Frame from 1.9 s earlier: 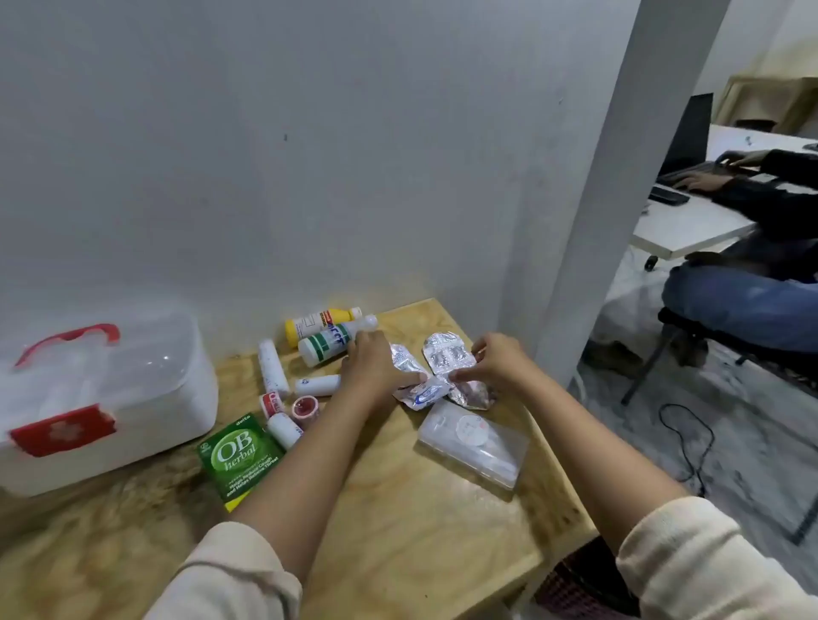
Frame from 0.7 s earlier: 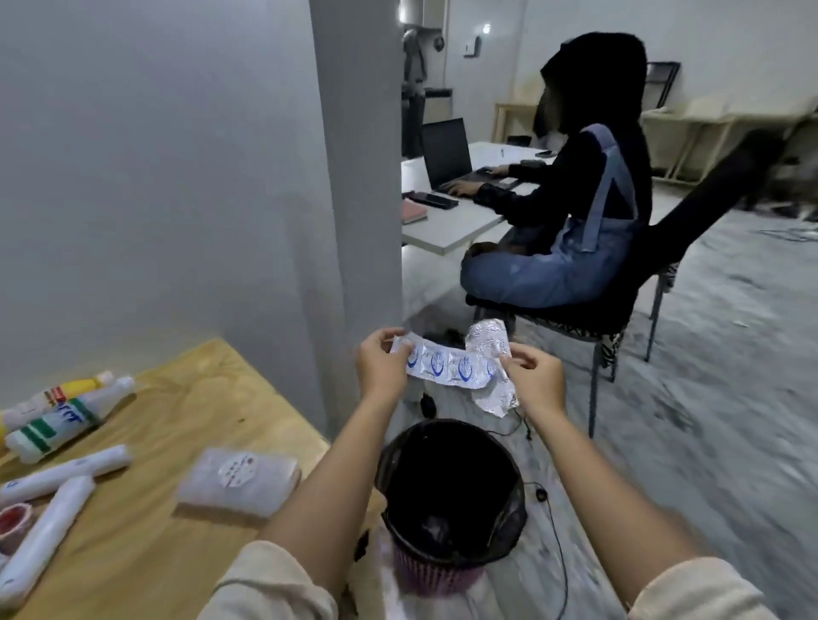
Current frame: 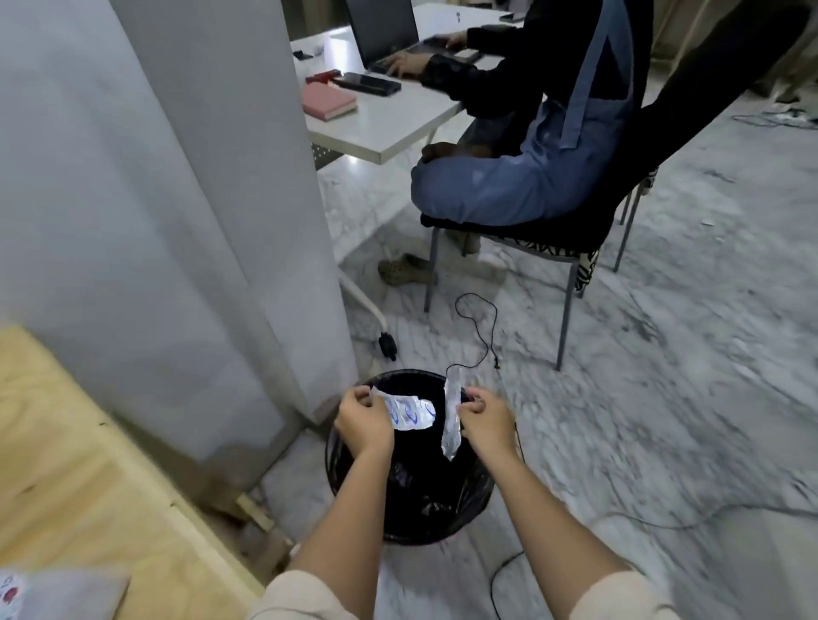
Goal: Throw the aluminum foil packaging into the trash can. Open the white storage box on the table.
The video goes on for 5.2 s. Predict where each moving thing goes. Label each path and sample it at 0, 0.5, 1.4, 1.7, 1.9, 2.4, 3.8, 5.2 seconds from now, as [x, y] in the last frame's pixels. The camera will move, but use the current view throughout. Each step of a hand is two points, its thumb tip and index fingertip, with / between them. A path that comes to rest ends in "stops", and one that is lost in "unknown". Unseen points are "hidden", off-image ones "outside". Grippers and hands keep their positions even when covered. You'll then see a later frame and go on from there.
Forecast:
foil strip with blue print: [406, 412] [400, 488] hidden hidden hidden hidden hidden hidden
crumpled silver foil wrapper: [451, 414] [434, 496] hidden hidden hidden hidden hidden hidden
left hand: [376, 396]/[371, 396] [392, 368]/[381, 370] unknown
right hand: [464, 405]/[462, 390] [475, 391]/[469, 384] outside unknown

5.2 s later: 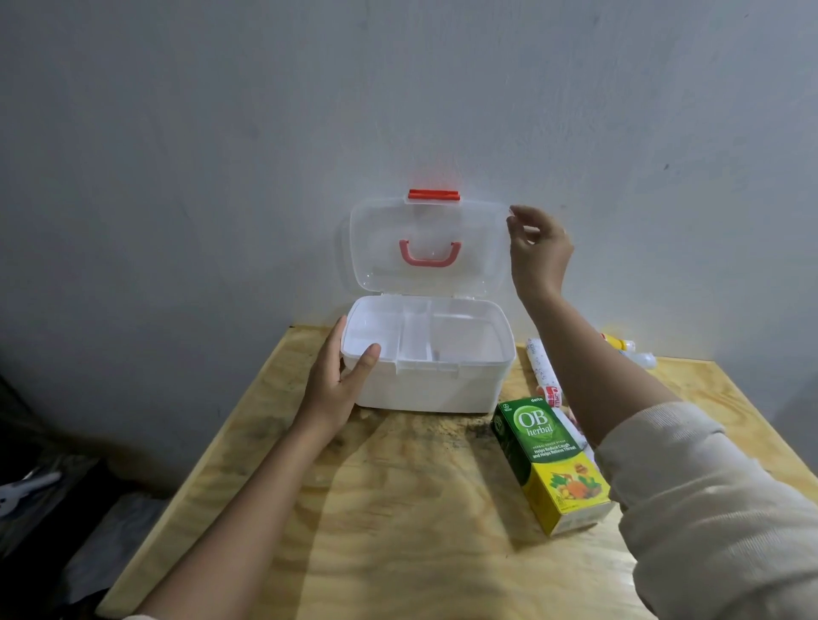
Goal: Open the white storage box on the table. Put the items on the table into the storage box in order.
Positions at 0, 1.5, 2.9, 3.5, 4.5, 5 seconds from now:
green and yellow OB Herbal carton: [552, 463] [552, 463] [492, 335] [445, 348] [473, 365] [473, 365]
clear plastic case with round sticker: [809, 546] [809, 546] [809, 546] [809, 546] [809, 546] [757, 512]
left hand: [374, 346]/[346, 313] [398, 346]/[355, 304] [398, 349]/[370, 315] [398, 348]/[367, 318] [390, 343]/[352, 330] [389, 342]/[355, 329]
right hand: [514, 217]/[510, 211] [525, 233]/[525, 223] [492, 347]/[506, 293] [439, 367]/[449, 325] [673, 455]/[686, 421] [725, 510]/[778, 498]

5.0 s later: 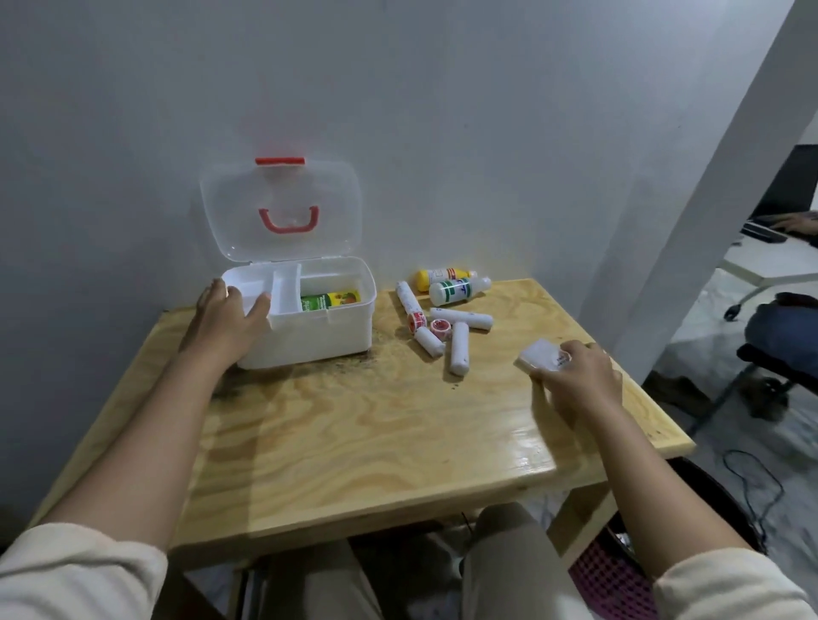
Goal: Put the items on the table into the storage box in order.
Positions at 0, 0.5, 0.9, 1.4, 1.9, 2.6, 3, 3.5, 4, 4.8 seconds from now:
clear plastic case with round sticker: [550, 359] [389, 259] [327, 294] [322, 293] [317, 296] [320, 293] [320, 293] [320, 293] [320, 293] hidden
white bottle with green label: [456, 290] [456, 290] [456, 290] [456, 290] [456, 290] [456, 290] [450, 289] [456, 294] [433, 243] [315, 286]
left hand: [264, 294]/[230, 293] [269, 295]/[222, 278] [274, 295]/[222, 276] [276, 293]/[232, 275] [281, 301]/[237, 279] [282, 302]/[231, 272] [283, 304]/[228, 272] [282, 305]/[230, 273] [290, 301]/[229, 277] [284, 303]/[243, 278]
right hand: [528, 361]/[559, 347] [370, 279]/[384, 244] [321, 304]/[324, 270] [326, 309]/[324, 272] [326, 309]/[320, 283] [415, 253]/[414, 246] [466, 270]/[481, 287] [472, 268]/[480, 277] [432, 211]/[445, 208] [302, 277]/[305, 256]

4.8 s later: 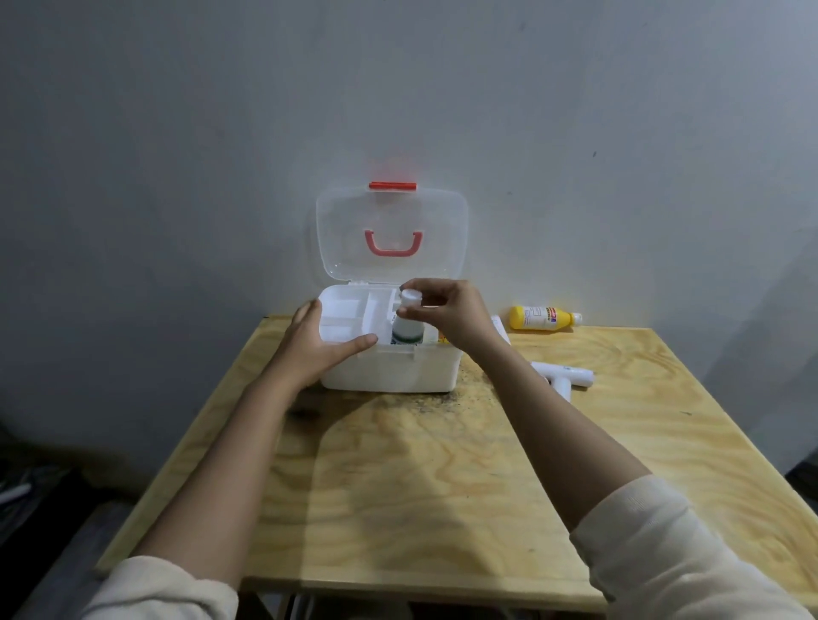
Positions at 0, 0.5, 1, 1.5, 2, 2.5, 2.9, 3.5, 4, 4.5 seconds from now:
yellow bottle with white cap: [542, 318] [542, 318] [542, 318] [542, 318] [534, 313] [514, 309] [515, 266] [443, 325] [437, 332] [432, 333]
left hand: [376, 335]/[339, 301] [373, 335]/[337, 299] [373, 336]/[335, 299] [371, 335]/[322, 292] [369, 334]/[321, 291] [370, 337]/[320, 293] [381, 338]/[335, 302] stops
right hand: [397, 311]/[403, 288] [393, 332]/[395, 308] [402, 314]/[409, 295] [568, 319]/[566, 327] [553, 307]/[558, 316] [529, 295]/[534, 297] [531, 238]/[535, 225] [442, 306]/[438, 284] [438, 324]/[431, 315] [449, 313]/[447, 301]

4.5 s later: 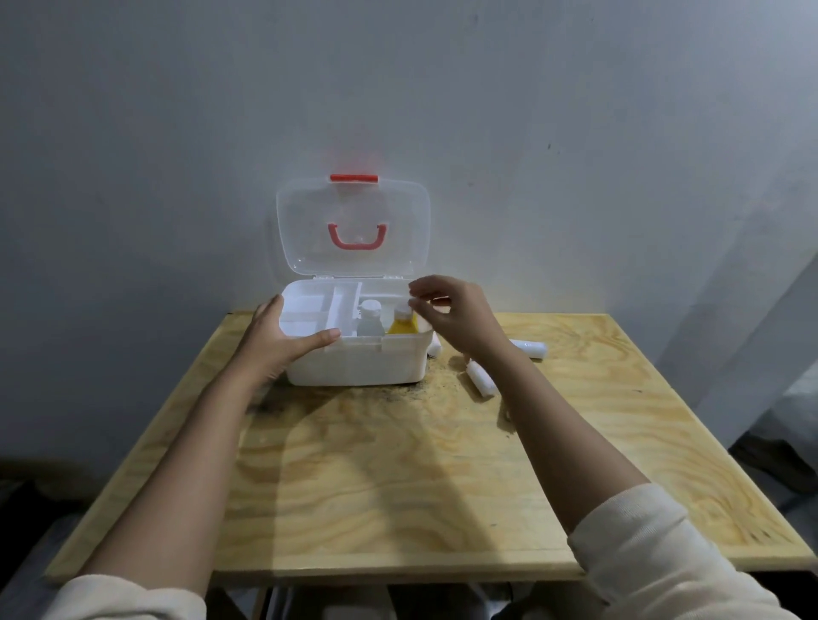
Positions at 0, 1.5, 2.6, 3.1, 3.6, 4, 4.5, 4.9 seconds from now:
long white bandage roll: [433, 346] [434, 322] [462, 271] [385, 262] [381, 264] [401, 263] [396, 271] [389, 275]
long white bandage roll: [528, 349] hidden [477, 273] [410, 260] [413, 270] [416, 273] [413, 281] [408, 284]
left hand: [337, 331]/[303, 294] [323, 329]/[280, 288] [330, 327]/[281, 291] [335, 328]/[298, 293] stops
right hand: [412, 302]/[410, 290] [428, 318]/[438, 340] [456, 287]/[468, 281] [379, 280]/[403, 268] [370, 285]/[412, 267] [376, 275]/[395, 264] [396, 277]/[390, 268] [387, 285]/[388, 268]

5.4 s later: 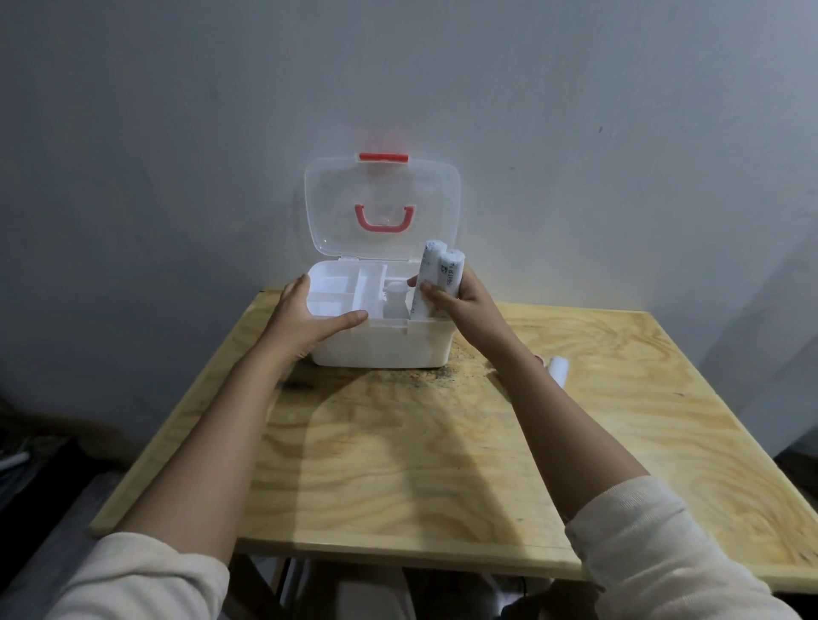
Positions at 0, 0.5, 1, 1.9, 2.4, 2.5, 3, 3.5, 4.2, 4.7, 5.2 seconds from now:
long white bandage roll: [427, 277] [422, 284] [419, 299] [422, 300] [425, 303] stops
long white bandage roll: [447, 280] [449, 278] [441, 297] [447, 301] [451, 303] stops
thick white bandage roll: [559, 371] [559, 371] [559, 371] [559, 371] [559, 371] [559, 371] [557, 378] [557, 382] [549, 401] [495, 403] [491, 406]
short white bandage roll: [518, 375] [518, 375] [518, 375] [518, 375] [518, 375] [518, 375] [518, 375] [518, 375] [519, 382] [497, 378] [488, 377]
left hand: [365, 312]/[328, 275] [366, 311]/[329, 276] [367, 311]/[328, 274] [373, 310]/[325, 272] [374, 311]/[329, 272] [374, 312]/[324, 273] [377, 312]/[326, 277] [385, 315]/[330, 280] [382, 313]/[330, 279] stops
right hand: [424, 284]/[424, 269] [428, 276]/[425, 256] [420, 299]/[416, 284] [426, 287]/[425, 268] [423, 304]/[417, 306] [423, 303]/[416, 304] [509, 367]/[555, 345] [513, 372]/[543, 366] [513, 377]/[522, 378] [476, 383]/[486, 363] [467, 379]/[472, 357]

